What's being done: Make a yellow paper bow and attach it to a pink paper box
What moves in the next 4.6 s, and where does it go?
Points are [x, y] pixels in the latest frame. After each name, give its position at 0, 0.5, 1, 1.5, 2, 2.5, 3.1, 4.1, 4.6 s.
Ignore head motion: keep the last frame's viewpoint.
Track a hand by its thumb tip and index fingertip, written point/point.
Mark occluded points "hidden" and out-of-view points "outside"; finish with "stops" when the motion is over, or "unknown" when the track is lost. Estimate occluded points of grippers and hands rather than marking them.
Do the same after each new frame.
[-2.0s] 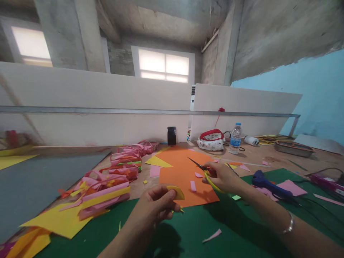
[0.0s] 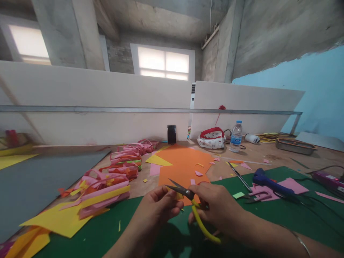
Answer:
small folded yellow paper: [175, 193] [176, 194] [180, 197] [188, 201] [186, 204] [180, 198] [180, 199] [182, 204] [178, 206]
scissors with yellow and red handles: [193, 199] [197, 198] [212, 173] [216, 174] stops
right hand: [188, 219]/[188, 197] [195, 206]/[196, 198] [205, 177]/[204, 178] [190, 198]/[187, 195] [193, 199]/[190, 195] [190, 219]/[185, 204] [191, 199]/[191, 202] [192, 204]/[190, 210] [197, 203]/[182, 202]

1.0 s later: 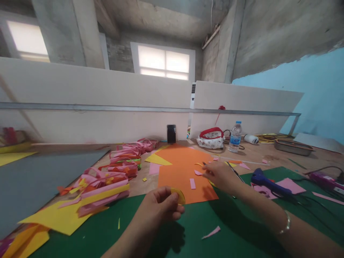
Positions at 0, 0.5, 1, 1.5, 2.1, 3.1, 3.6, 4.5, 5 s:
small folded yellow paper: [179, 196] [188, 199] [185, 202] [179, 197] [179, 197] [182, 202] [177, 204] [183, 205] [190, 198]
left hand: [184, 192]/[180, 198] [189, 194]/[190, 195] [195, 217]/[191, 200] [186, 203]/[186, 198] [182, 201]/[179, 194] [183, 194]/[183, 200] [178, 210]/[177, 194] [185, 203]/[183, 195] [177, 190]/[173, 184]
right hand: [205, 176]/[203, 177] [190, 196]/[186, 194] [192, 198]/[189, 194] [189, 217]/[184, 202] [190, 197]/[190, 200] [191, 202]/[189, 208] [196, 202]/[181, 201] [194, 206]/[188, 208] [197, 202]/[190, 193]

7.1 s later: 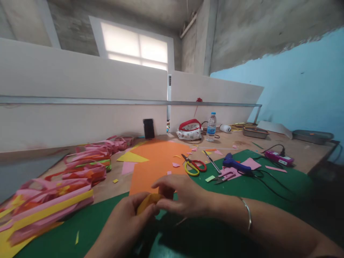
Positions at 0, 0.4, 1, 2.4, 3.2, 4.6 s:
small folded yellow paper: [148, 202] [145, 197] [128, 183] [125, 182] [125, 184] [127, 190]
scissors with yellow and red handles: [191, 164] [187, 164] [169, 151] [156, 182] [156, 185] [155, 189]
left hand: [161, 203]/[156, 214] [155, 195]/[152, 205] [138, 182]/[138, 184] [135, 178]/[136, 182] [137, 179]/[136, 185] [143, 188]/[142, 192]
right hand: [160, 197]/[153, 185] [186, 165]/[187, 162] [165, 159]/[163, 149] [154, 194]/[157, 192] [153, 200]/[152, 198] [148, 208]/[159, 196]

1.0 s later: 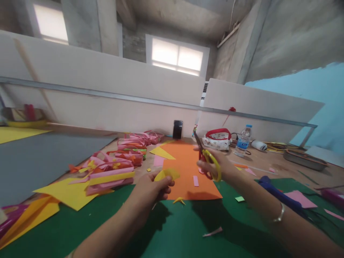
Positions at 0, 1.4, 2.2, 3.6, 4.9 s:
small folded yellow paper: [167, 175] [165, 173] [164, 175] [167, 181] [171, 188]
scissors with yellow and red handles: [205, 156] [194, 182] [193, 185] [191, 189] [190, 192]
left hand: [175, 177]/[174, 178] [174, 172]/[172, 176] [174, 174]/[172, 179] [180, 184]/[179, 187] [182, 194]/[184, 196]
right hand: [199, 162]/[196, 152] [188, 193]/[190, 192] [188, 199]/[185, 197] [182, 204]/[189, 196] [180, 214]/[190, 201]

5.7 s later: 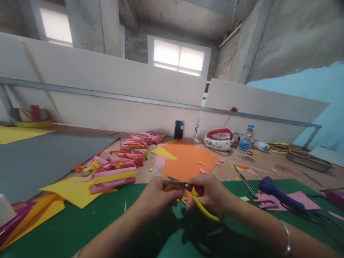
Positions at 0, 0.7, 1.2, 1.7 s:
small folded yellow paper: [173, 188] [184, 208] [188, 214] [191, 190]
scissors with yellow and red handles: [192, 191] [202, 172] [192, 198] [204, 180]
left hand: [185, 193]/[187, 191] [187, 215]/[185, 216] [196, 222]/[198, 217] [183, 178]/[187, 207]
right hand: [181, 210]/[192, 199] [194, 186]/[190, 174] [187, 206]/[178, 198] [196, 184]/[190, 172]

